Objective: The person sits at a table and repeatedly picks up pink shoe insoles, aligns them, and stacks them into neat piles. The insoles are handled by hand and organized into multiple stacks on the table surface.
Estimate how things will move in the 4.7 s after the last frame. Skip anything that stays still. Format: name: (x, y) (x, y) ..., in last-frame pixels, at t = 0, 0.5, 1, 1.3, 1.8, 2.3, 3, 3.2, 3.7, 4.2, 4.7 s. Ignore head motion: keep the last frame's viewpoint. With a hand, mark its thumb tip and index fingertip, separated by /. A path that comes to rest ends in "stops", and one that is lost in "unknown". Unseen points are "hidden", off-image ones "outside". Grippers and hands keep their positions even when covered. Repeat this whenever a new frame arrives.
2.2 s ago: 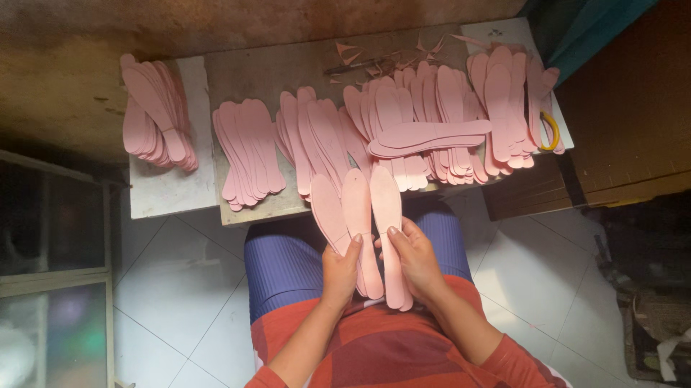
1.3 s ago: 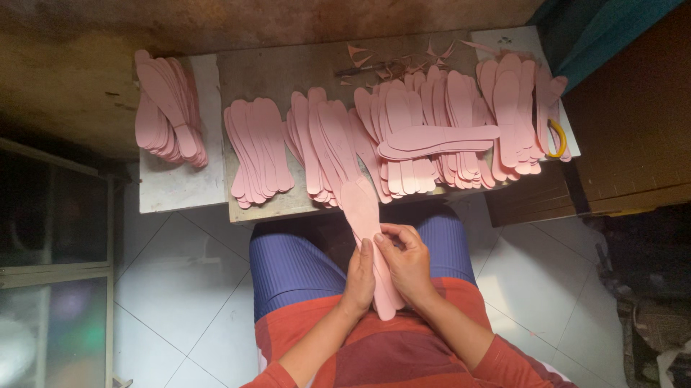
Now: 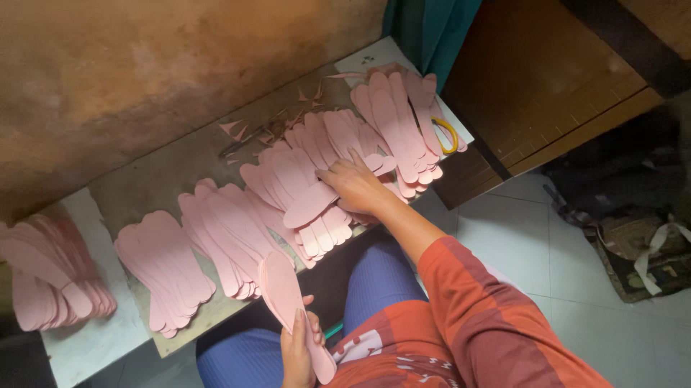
bunch of pink insoles: (292, 307) (298, 295) (285, 290) (262, 308) (253, 328) (265, 323) (260, 311) (265, 307) (273, 302) (268, 300) (263, 302)
stack of pink insoles: (399, 127) (399, 127) (399, 127) (399, 127) (399, 127) (399, 127) (399, 127) (399, 127) (389, 115) (394, 99) (405, 92)
pair of pink insoles: hidden (422, 109) (342, 168) (304, 275) (310, 300) (311, 284) (328, 199) (338, 196) stops
left hand: (298, 311)/(309, 299) (300, 299)/(314, 286) (304, 293)/(303, 278) (297, 303)/(302, 299) (287, 330)/(280, 319) (286, 326)/(288, 315) (280, 307)/(278, 297) (284, 305)/(282, 295) (293, 299)/(289, 290) (283, 297)/(284, 288) (279, 299)/(281, 290)
right hand: (344, 195)/(320, 173) (416, 127)/(438, 115) (373, 212)/(376, 181) (326, 328)/(324, 293) (314, 318)/(313, 311) (309, 293)/(306, 273) (327, 199)/(311, 163) (372, 142)/(401, 120) (380, 149)/(415, 126) (401, 130)/(425, 99) (397, 121)/(417, 102)

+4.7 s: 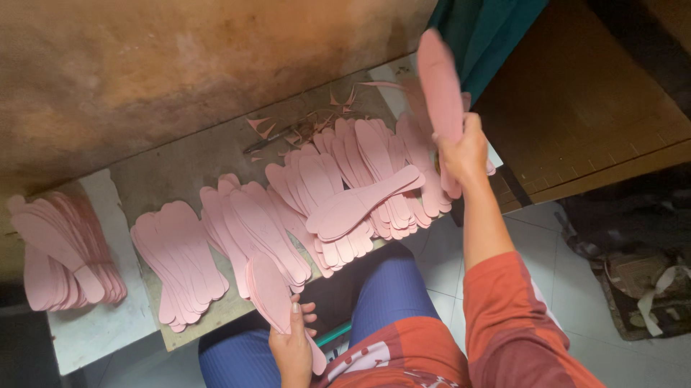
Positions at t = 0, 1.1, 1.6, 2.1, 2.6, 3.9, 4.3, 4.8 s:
bunch of pink insoles: (279, 307) (289, 314) (283, 346) (298, 335) (291, 325) (264, 365) (254, 369) (278, 380)
stack of pink insoles: (445, 108) (349, 295) (331, 343) (339, 320) (454, 158) (451, 178) stops
left hand: (296, 306)/(297, 296) (306, 320)/(315, 313) (318, 357)/(313, 340) (329, 347)/(326, 332) (311, 326)/(311, 311) (297, 364)/(288, 349) (283, 369)/(273, 356) (287, 382)/(281, 364)
right hand: (437, 137)/(459, 121) (348, 346)/(336, 319) outside/(325, 322) (349, 375)/(357, 302) (446, 188)/(472, 146) (316, 363)/(318, 347) (331, 349)/(331, 334) (318, 366)/(314, 345)

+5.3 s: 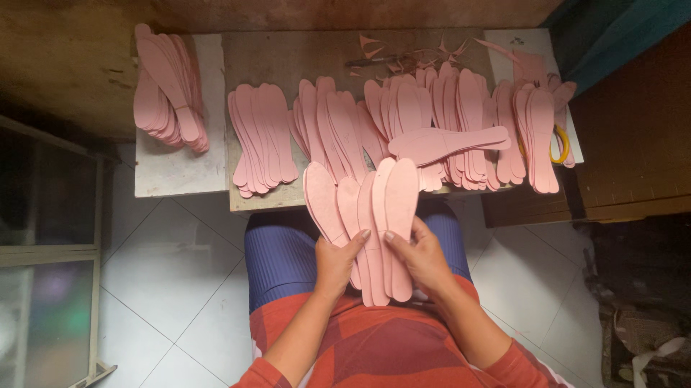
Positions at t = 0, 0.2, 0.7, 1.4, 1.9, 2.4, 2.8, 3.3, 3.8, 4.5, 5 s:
bunch of pink insoles: (358, 228) (364, 230) (363, 240) (354, 230) (377, 237) (368, 225) (362, 213) (365, 216) (357, 213) (336, 236) (327, 236)
stack of pink insoles: (538, 136) (538, 136) (538, 136) (538, 136) (538, 136) (538, 136) (539, 129) (545, 133) (477, 142) (375, 236) (359, 233)
pink insole: hidden hidden hidden (374, 238) (425, 177) (444, 141) stops
left hand: (365, 232)/(357, 218) (361, 230)/(361, 222) (339, 238)/(360, 223) (363, 234)/(366, 224) (389, 251)/(395, 253) (351, 228)/(382, 243) (346, 215)/(374, 225) (357, 219)/(380, 214) (397, 228)/(385, 229) (372, 252)/(360, 249) (359, 248)/(347, 245)
right hand: (389, 235)/(388, 220) (389, 232)/(385, 220) (385, 245)/(385, 215) (386, 241)/(399, 224) (454, 180)/(445, 174) (458, 125)/(464, 107) (527, 162)/(565, 155) (556, 159)/(574, 160) (492, 207)/(509, 181) (390, 251)/(384, 242) (405, 242)/(398, 234)

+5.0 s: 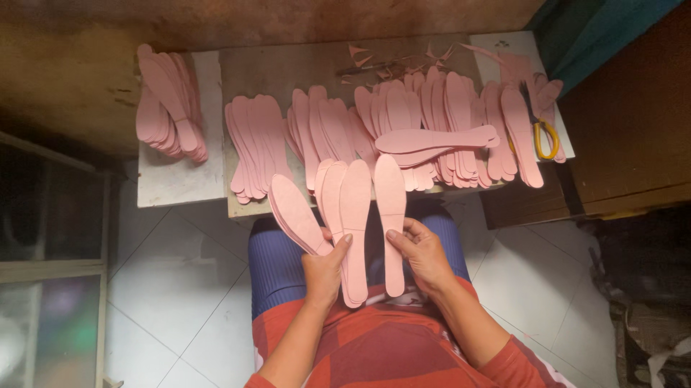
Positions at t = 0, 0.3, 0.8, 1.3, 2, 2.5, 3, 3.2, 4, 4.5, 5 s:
bunch of pink insoles: (315, 228) (318, 223) (333, 216) (341, 227) (353, 232) (359, 230) (347, 232) (353, 232) (339, 226) (347, 229) (364, 233)
pink insole: (391, 221) (413, 172) (438, 134) stops
left hand: (347, 239)/(336, 237) (338, 235)/(330, 234) (354, 225)/(342, 222) (353, 234)/(349, 217) (362, 239)/(358, 225) (366, 240)/(364, 228) (354, 237)/(354, 227) (356, 236)/(353, 225) (345, 230)/(344, 222) (355, 237)/(357, 229) (368, 245)/(321, 214)
right hand: (392, 233)/(386, 225) (440, 177)/(429, 165) (371, 205)/(377, 183) (377, 228)/(372, 216) (379, 232)/(373, 225) (380, 227)/(373, 219) (388, 221)/(380, 216) (385, 225)/(376, 217) (382, 228)/(374, 221) (387, 223)/(387, 200) (393, 230)/(366, 224)

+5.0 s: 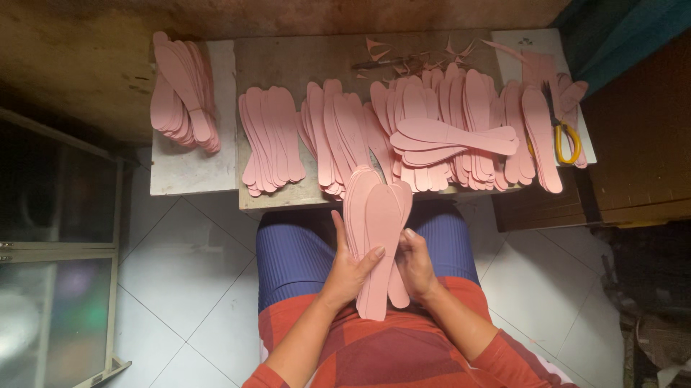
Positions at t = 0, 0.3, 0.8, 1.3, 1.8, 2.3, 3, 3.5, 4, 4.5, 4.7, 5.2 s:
bunch of pink insoles: (376, 235) (382, 232) (372, 236) (372, 238) (351, 230) (361, 242) (368, 233) (359, 234) (370, 236) (348, 216) (336, 210) (344, 230)
thin stack of pink insoles: (541, 138) (541, 138) (541, 138) (541, 138) (541, 138) (541, 138) (541, 138) (537, 130) (550, 127) (477, 126) (363, 205) (375, 235)
pink insole: hidden hidden hidden (394, 225) (404, 230) (396, 222) (451, 140) stops
left hand: (379, 248)/(332, 213) (387, 246)/(342, 213) (357, 230)/(370, 214) (382, 251)/(392, 245) (368, 239)/(375, 230) (377, 245)/(382, 236) (357, 229)/(385, 244) (367, 231)/(379, 235) (381, 249)/(388, 245) (376, 230)/(370, 214) (368, 223)/(360, 207) (369, 248)/(364, 234)
right hand: (406, 233)/(377, 225) (381, 235)/(372, 232) (374, 230)/(368, 216) (387, 221)/(387, 212) (398, 225)/(395, 218) (407, 219)/(400, 220) (454, 150)/(435, 108) (566, 144)/(589, 144) (564, 153)/(559, 158) (495, 187)/(493, 188) (399, 244)/(396, 248) (376, 237)/(381, 229)

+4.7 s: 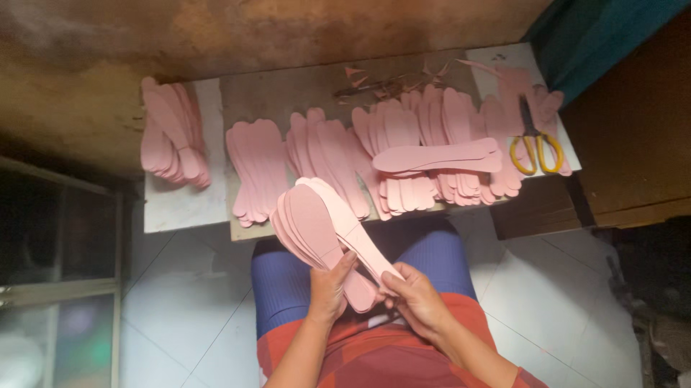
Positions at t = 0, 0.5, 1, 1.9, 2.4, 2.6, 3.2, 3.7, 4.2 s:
bunch of pink insoles: (321, 241) (330, 261) (325, 262) (324, 261) (329, 258) (321, 254) (328, 246) (328, 250) (341, 260)
thin stack of pink insoles: (351, 232) (364, 262) (362, 263) hidden hidden hidden hidden hidden hidden
few pink insoles: hidden hidden (376, 262) (383, 271) (379, 263) (383, 245) (434, 162) stops
left hand: (352, 253)/(345, 236) (355, 278)/(350, 264) (344, 273)/(340, 260) (344, 270)/(337, 263) (347, 269)/(340, 261) (339, 267)/(330, 258) (345, 259)/(336, 252) (345, 262)/(338, 251) (349, 271)/(346, 258)
right hand: (386, 272)/(383, 275) (362, 266)/(366, 257) (379, 257)/(367, 256) (366, 277)/(371, 252) (369, 286)/(384, 244) (390, 267)/(396, 233) (436, 173)/(424, 132) (385, 234)/(383, 231) (382, 250)/(382, 248)

